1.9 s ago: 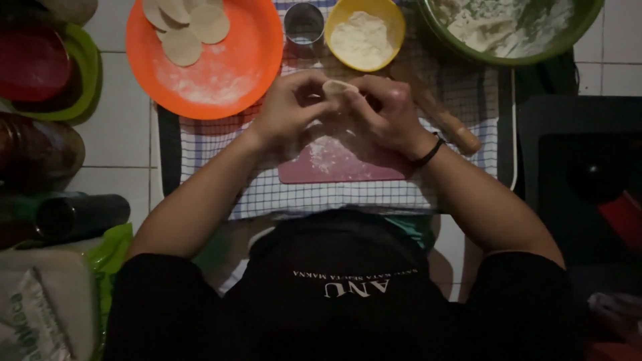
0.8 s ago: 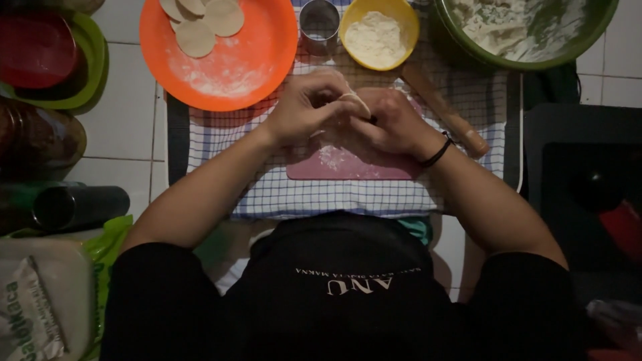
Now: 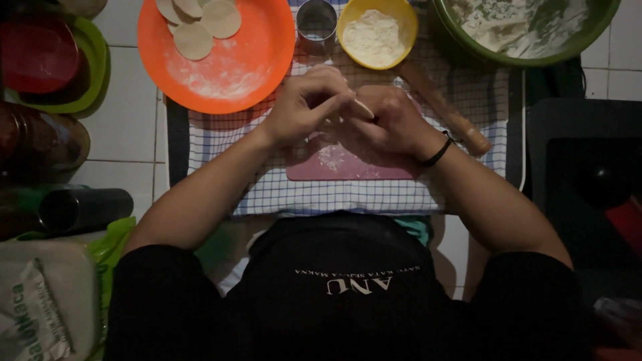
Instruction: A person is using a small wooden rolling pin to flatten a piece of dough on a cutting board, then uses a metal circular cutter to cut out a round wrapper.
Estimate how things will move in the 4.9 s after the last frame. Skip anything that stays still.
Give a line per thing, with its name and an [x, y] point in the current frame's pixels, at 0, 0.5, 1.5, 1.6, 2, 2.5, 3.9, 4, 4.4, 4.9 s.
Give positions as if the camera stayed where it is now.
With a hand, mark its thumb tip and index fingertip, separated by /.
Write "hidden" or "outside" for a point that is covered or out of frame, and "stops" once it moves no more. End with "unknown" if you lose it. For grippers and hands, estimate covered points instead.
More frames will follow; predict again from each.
round dough wrapper: [359, 106] [354, 99] [349, 96] [347, 99] [348, 96] [343, 95] [352, 101] [352, 106] [351, 105] [348, 93]
left hand: [350, 98]/[353, 102] [345, 86]/[350, 87] [348, 90]/[346, 90] [346, 90]/[345, 90] [353, 95]/[358, 83] [351, 96]/[350, 89] [347, 96]/[337, 100] [348, 98]/[339, 102] [354, 106]/[350, 101] [352, 96]/[352, 83]
right hand: [345, 111]/[365, 125] [342, 114]/[347, 118] [343, 114]/[342, 113] [342, 119]/[350, 116] [349, 107]/[352, 115] [345, 107]/[358, 118] [344, 112]/[361, 122] [342, 119]/[359, 123] [344, 120]/[369, 124] [347, 108]/[360, 122]

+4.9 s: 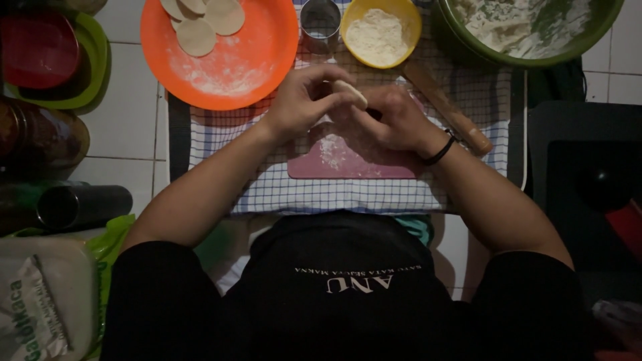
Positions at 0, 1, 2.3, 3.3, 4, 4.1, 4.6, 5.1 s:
round dough wrapper: [350, 93] [344, 95] [340, 92] [348, 109] [350, 98] [352, 98] [351, 81] [348, 92]
left hand: [354, 96]/[354, 83] [349, 92]/[348, 90] [350, 97]/[345, 91] [348, 100]/[346, 99] [350, 94]/[353, 94] [353, 99]/[354, 93] [339, 79]/[340, 80] [344, 90]/[334, 94]
right hand: [349, 108]/[361, 122] [343, 115]/[347, 112] [347, 107]/[355, 116] [339, 118]/[348, 121] [342, 110]/[362, 117] [345, 108]/[369, 116] [356, 85]/[355, 87] [348, 101]/[351, 100]

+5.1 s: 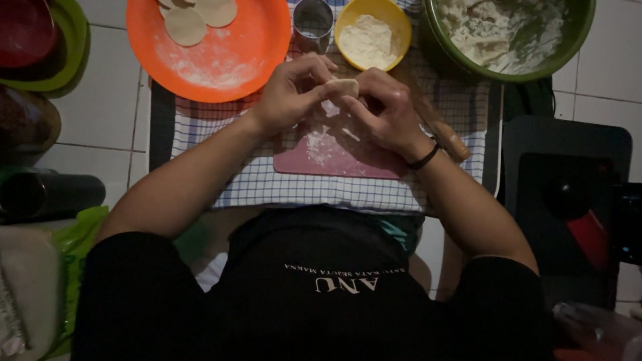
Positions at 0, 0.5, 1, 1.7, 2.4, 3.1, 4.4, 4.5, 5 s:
left hand: [339, 87]/[329, 90] [348, 98]/[337, 97] [342, 89]/[340, 89] [337, 78]/[336, 79] [342, 85]/[344, 93] [336, 83]/[341, 77] [345, 107]/[343, 92] [342, 105]/[350, 103] [352, 99]/[351, 103]
right hand: [342, 98]/[346, 97] [344, 98]/[355, 110] [342, 101]/[354, 108] [335, 106]/[344, 109] [337, 104]/[353, 115] [339, 103]/[345, 109] [338, 115]/[340, 120] [340, 117]/[342, 120] [342, 114]/[361, 121]

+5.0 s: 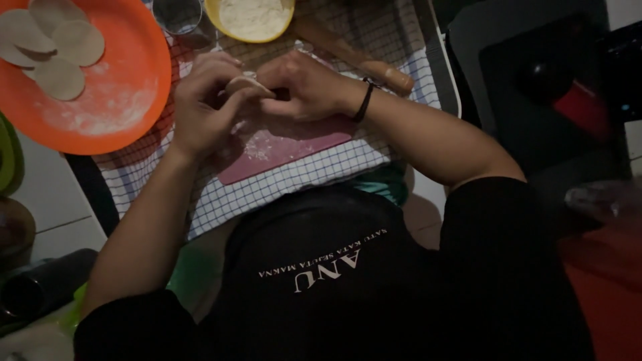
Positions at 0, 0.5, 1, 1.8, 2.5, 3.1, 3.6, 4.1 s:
left hand: [255, 84]/[255, 89] [243, 81]/[243, 80] [252, 92]/[244, 84] [248, 87]/[242, 86] [248, 86]/[246, 87] [247, 86]/[244, 85] [240, 82]/[243, 94] [245, 90]/[248, 83]
right hand: [252, 104]/[277, 103] [251, 100]/[277, 103] [252, 101]/[272, 105] [242, 108]/[263, 108] [238, 103]/[263, 111] [236, 106]/[258, 111] [245, 106]/[272, 110] [258, 94]/[288, 108]

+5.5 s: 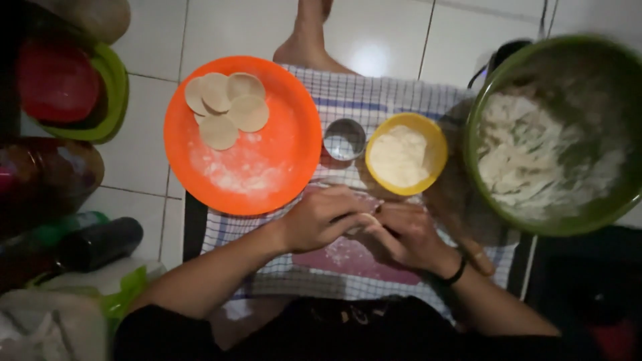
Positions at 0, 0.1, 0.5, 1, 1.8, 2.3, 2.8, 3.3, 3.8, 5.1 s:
round dough wrapper: [361, 223] [362, 227] [352, 224] [358, 198] [385, 135] [405, 124] [408, 135] [400, 135] [379, 185] [381, 212]
left hand: [371, 218]/[374, 214] [371, 221]/[372, 216] [361, 234]/[364, 203] [361, 213]/[372, 171] [369, 207]/[379, 187] [373, 202]/[377, 194] [379, 201]/[383, 193] [379, 203]/[382, 199] [347, 181]/[356, 174] [378, 209]/[384, 205]
right hand: [367, 221]/[372, 230] [364, 230]/[373, 228] [361, 221]/[372, 235] [370, 195]/[370, 193] [397, 123]/[400, 124] [413, 127]/[414, 128] [416, 128]/[416, 126] [408, 134]/[409, 130] [398, 186]/[398, 173] [388, 207]/[385, 201]

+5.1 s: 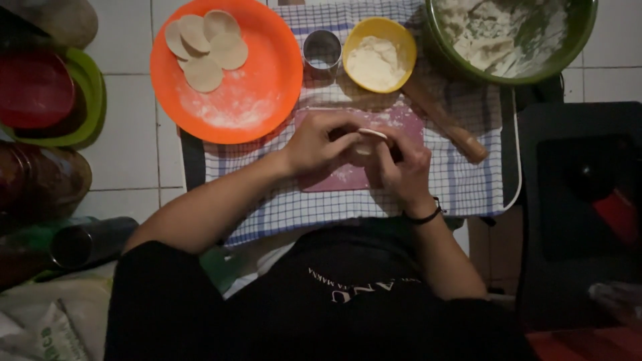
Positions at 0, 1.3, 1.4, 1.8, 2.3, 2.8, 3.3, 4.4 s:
left hand: [366, 133]/[371, 128] [368, 137]/[367, 128] [372, 139]/[371, 130] [368, 136]/[369, 130] [372, 149]/[373, 130] [370, 151]/[374, 136] [364, 150]/[367, 139] [371, 142]/[372, 132]

